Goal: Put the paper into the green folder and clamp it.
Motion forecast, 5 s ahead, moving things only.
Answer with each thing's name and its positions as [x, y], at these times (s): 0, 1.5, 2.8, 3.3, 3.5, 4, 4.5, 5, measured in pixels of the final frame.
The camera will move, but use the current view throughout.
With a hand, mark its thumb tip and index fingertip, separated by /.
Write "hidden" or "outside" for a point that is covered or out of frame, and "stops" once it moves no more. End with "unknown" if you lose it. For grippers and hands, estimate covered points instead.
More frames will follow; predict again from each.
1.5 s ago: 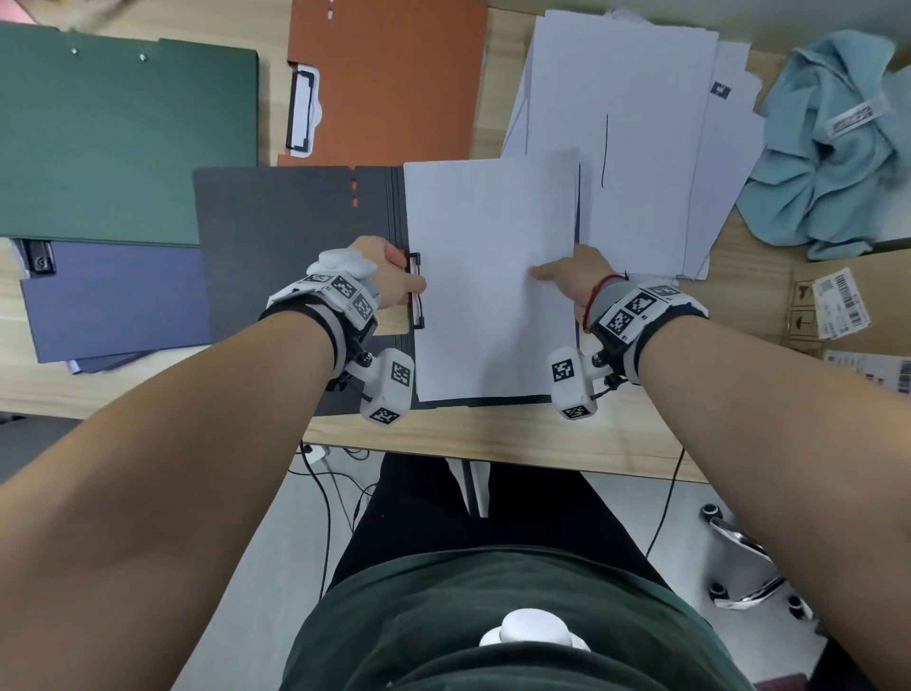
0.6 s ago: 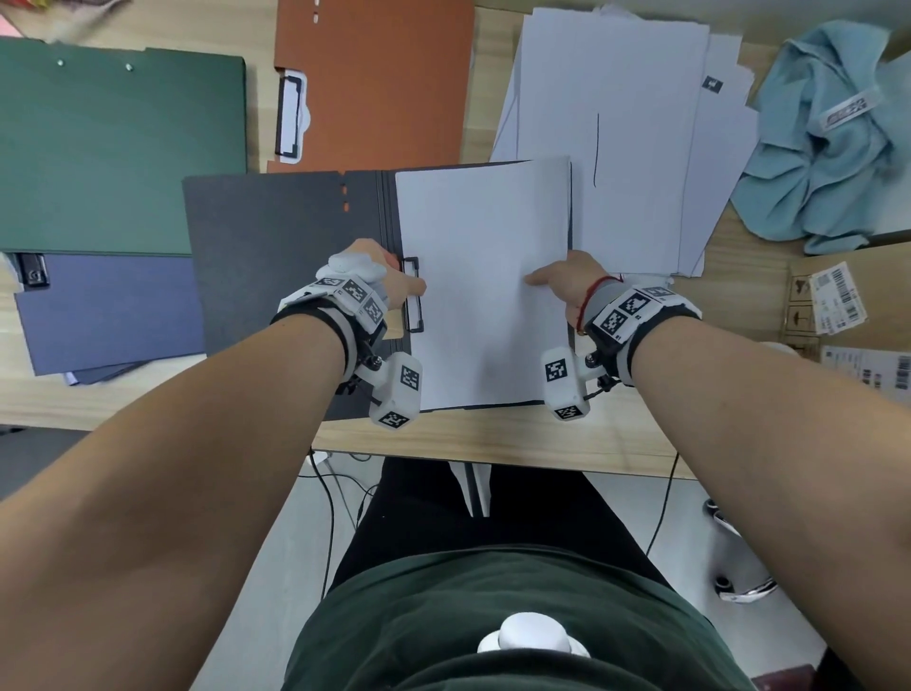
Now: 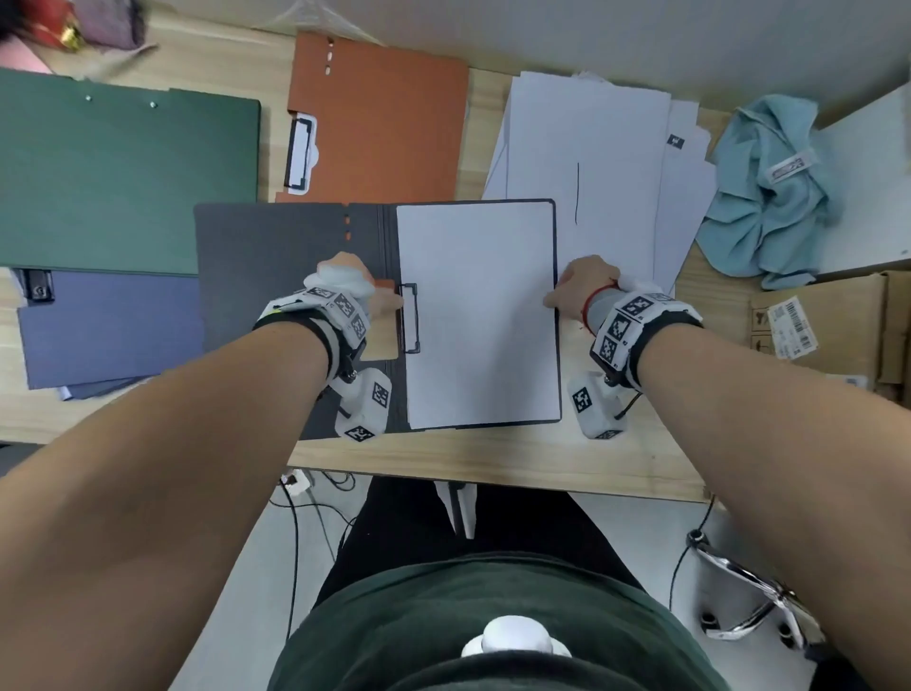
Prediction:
light green folder with gray interior: [379, 311] [445, 314] [410, 224] [368, 153] [364, 148] [363, 147] [365, 111] [365, 111]
dark green folder: [121, 171] [121, 171] [121, 171] [121, 171] [121, 171] [121, 171] [131, 176] [101, 180]
left hand: [402, 296]/[372, 295] [420, 128]/[401, 184] [362, 122]/[336, 197] [301, 162]/[271, 167] [317, 168]/[281, 177] [305, 168]/[280, 166] [179, 204]/[137, 199] [176, 200]/[124, 229]
right hand: [550, 301]/[561, 303] [465, 103]/[456, 193] [486, 207]/[492, 217] [427, 165]/[432, 165] [431, 182]/[442, 182] [428, 179]/[453, 172] [244, 160]/[278, 143] [172, 165]/[208, 173]

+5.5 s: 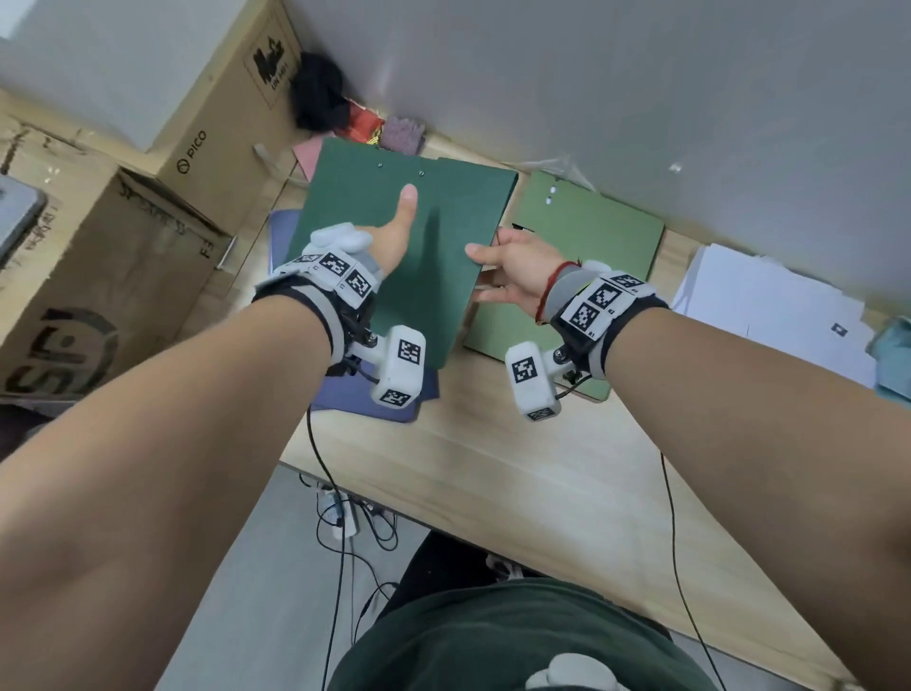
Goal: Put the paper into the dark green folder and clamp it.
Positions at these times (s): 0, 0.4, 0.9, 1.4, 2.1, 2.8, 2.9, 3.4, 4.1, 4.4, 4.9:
dark green folder: [406, 256] [602, 267] [759, 319] [699, 379] [678, 451] [580, 418] [573, 418] stops
white paper sheaf with a black line: [762, 311] [762, 311] [762, 311] [762, 311] [762, 311] [762, 311] [762, 311] [762, 311] [745, 331] [759, 321] [835, 281]
left hand: [410, 182]/[364, 264] [668, 123]/[557, 205] [744, 338]/[765, 326] [639, 410]/[636, 389] [758, 361]/[684, 347] [534, 302]/[523, 266] [526, 316]/[508, 292] [660, 323]/[647, 306] [677, 374]/[667, 358] [671, 375]/[670, 352] [742, 336]/[679, 277]
right hand: [465, 252]/[479, 251] [683, 283]/[707, 257] [808, 443]/[816, 413] [775, 424]/[771, 415] [839, 374]/[780, 431] [680, 376]/[676, 387] [679, 381]/[682, 394] [781, 371]/[777, 380] [787, 371]/[815, 378] [813, 375]/[812, 374] [904, 331]/[897, 334]

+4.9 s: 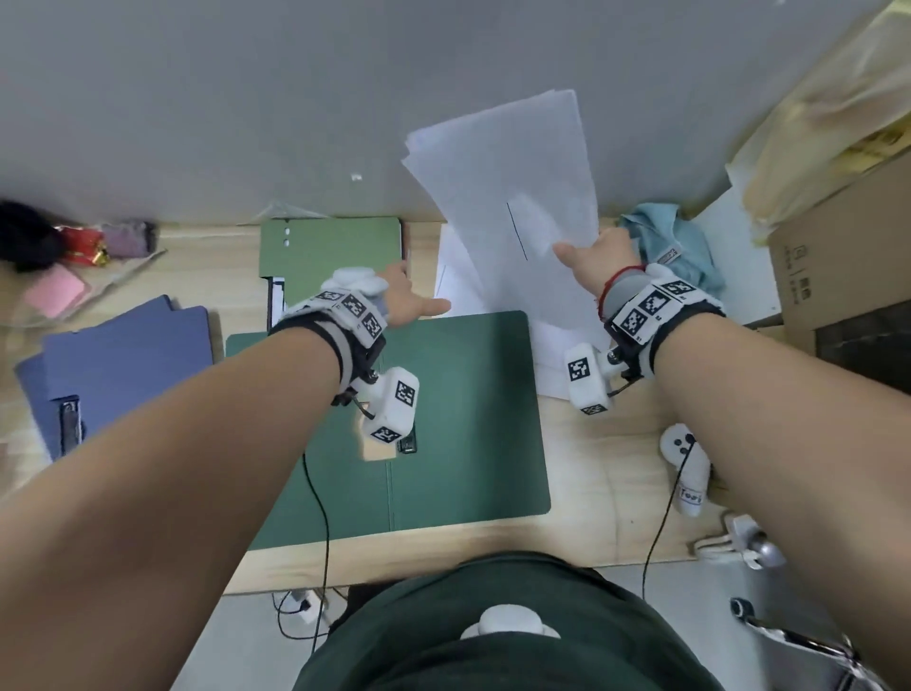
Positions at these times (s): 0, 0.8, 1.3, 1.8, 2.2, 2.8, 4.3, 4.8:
white paper sheaf with a black line: [512, 221] [462, 323] [462, 308] [461, 301] [459, 300] [465, 306] [481, 404] [477, 405]
left hand: [451, 301]/[399, 268] [391, 302]/[378, 274] [406, 304]/[388, 277] [411, 303]/[388, 278] [437, 280]/[412, 275] [430, 304]/[406, 269] [410, 427]/[396, 417] [402, 414]/[394, 418]
right hand: [556, 244]/[564, 246] [494, 318]/[508, 296] [500, 316]/[512, 287] [513, 305]/[527, 285] [505, 307]/[518, 285] [515, 302]/[526, 290] [512, 408]/[548, 397] [513, 405]/[543, 391]

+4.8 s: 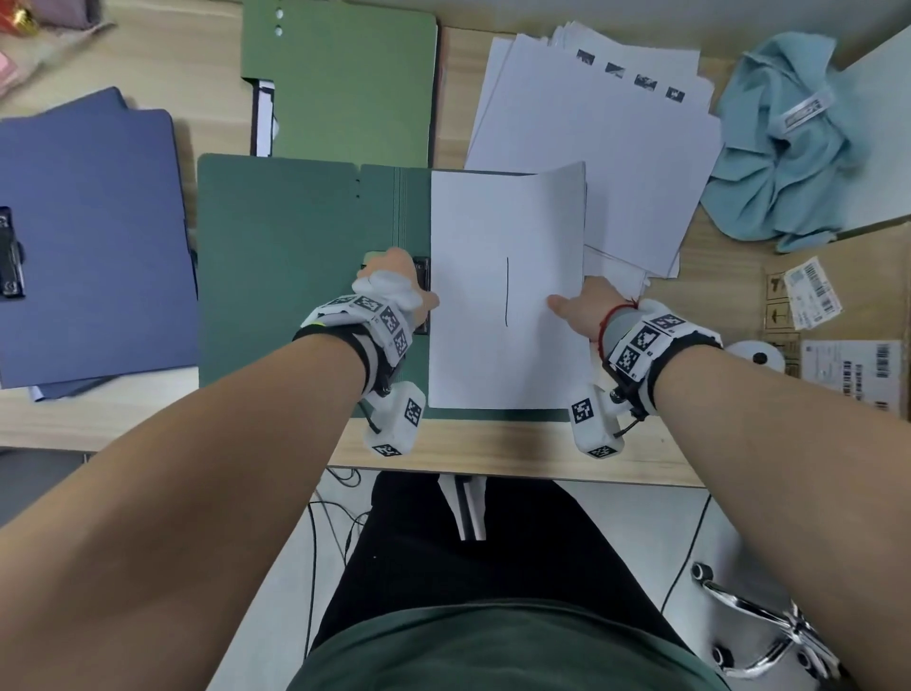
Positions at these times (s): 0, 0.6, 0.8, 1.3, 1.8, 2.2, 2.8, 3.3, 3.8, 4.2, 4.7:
dark green folder: [396, 289] [396, 289] [396, 289] [396, 289] [396, 289] [396, 289] [398, 285] [370, 288] [465, 290] [503, 297] [496, 286]
white paper sheaf with a black line: [507, 289] [494, 291] [488, 291] [488, 290] [492, 292] [495, 294] [495, 294] [495, 294] [495, 294] hidden hidden
left hand: [415, 288]/[406, 288] [426, 295]/[411, 284] [428, 294]/[414, 285] [422, 293]/[406, 293] [418, 299]/[403, 291] [432, 278]/[383, 287] [267, 280]/[178, 257] [219, 146]/[178, 204] [482, 40]/[454, 160] [465, 268]/[412, 272] [460, 250]/[426, 266]
right hand: [552, 292]/[589, 283] [539, 291]/[578, 283] [534, 294]/[573, 284] [537, 295]/[570, 291] [544, 309]/[574, 321] [552, 283]/[574, 294] [382, 275]/[414, 264] [377, 255]/[420, 251] [506, 88]/[474, 201] [573, 248]/[583, 266] [556, 275]/[577, 271]

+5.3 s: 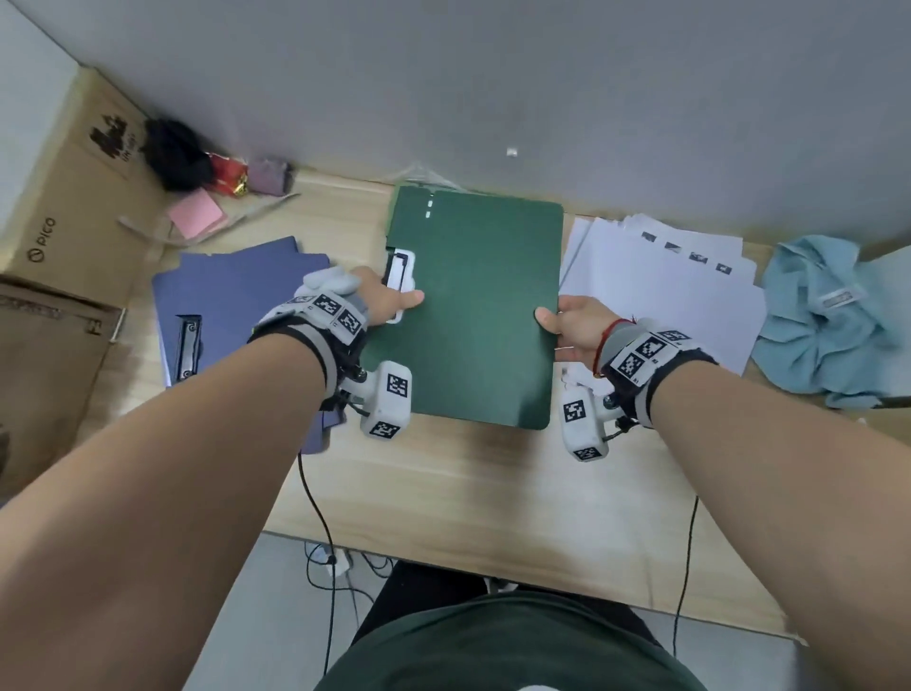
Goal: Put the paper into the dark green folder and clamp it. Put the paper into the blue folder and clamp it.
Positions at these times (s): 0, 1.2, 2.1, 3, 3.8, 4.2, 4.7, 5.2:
dark green folder: [470, 305] [454, 276] [448, 266] stops
blue folder with black interior: [239, 311] [239, 311] [279, 352] [518, 351] [582, 397] [583, 415] [582, 416] [581, 423]
left hand: [431, 279]/[390, 304] [405, 285]/[376, 293] [240, 339]/[194, 361] [446, 328]/[433, 336] [558, 394]/[510, 365] [563, 410]/[524, 402] [550, 409]/[519, 397] [552, 415]/[519, 403]
right hand: [536, 315]/[528, 313] [493, 295]/[529, 285] [292, 332]/[311, 326] [570, 347]/[582, 345] [646, 392]/[655, 379] [651, 417]/[669, 415] [666, 436]/[677, 428] [673, 444]/[680, 432]

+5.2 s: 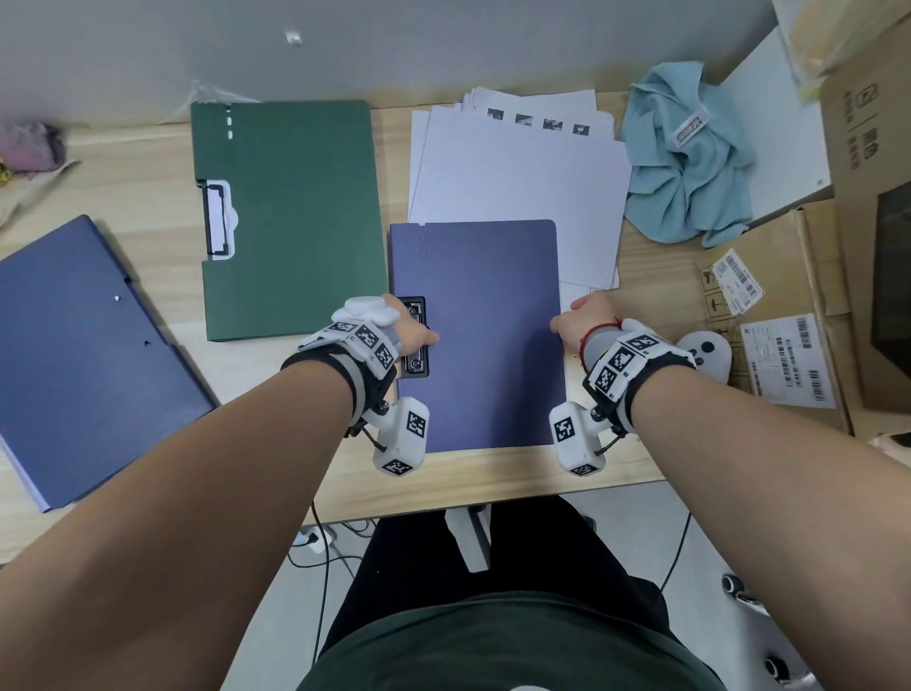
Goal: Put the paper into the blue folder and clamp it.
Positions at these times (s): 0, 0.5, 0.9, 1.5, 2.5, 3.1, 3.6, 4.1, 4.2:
blue folder with black interior: [478, 335] [478, 341] [481, 335] [463, 315] [388, 318] [399, 312] [400, 303] stops
loose blank white sheets: [524, 182] [524, 182] [524, 182] [524, 182] [524, 182] [524, 182] [500, 171] [488, 188] [489, 190]
left hand: [437, 335]/[400, 333] [432, 338]/[402, 335] [444, 333]/[400, 340] [543, 331]/[462, 305] [256, 290]/[218, 284] [324, 240]/[302, 233] [447, 235]/[430, 198] [406, 261]/[409, 210] [407, 257]/[410, 209]
right hand: [563, 328]/[572, 315] [544, 335]/[561, 325] [532, 299]/[549, 319] [507, 293]/[478, 273] [437, 282]/[431, 267] [469, 242]/[465, 230] [523, 179]/[543, 132] [517, 183]/[537, 149] [520, 181]/[535, 151]

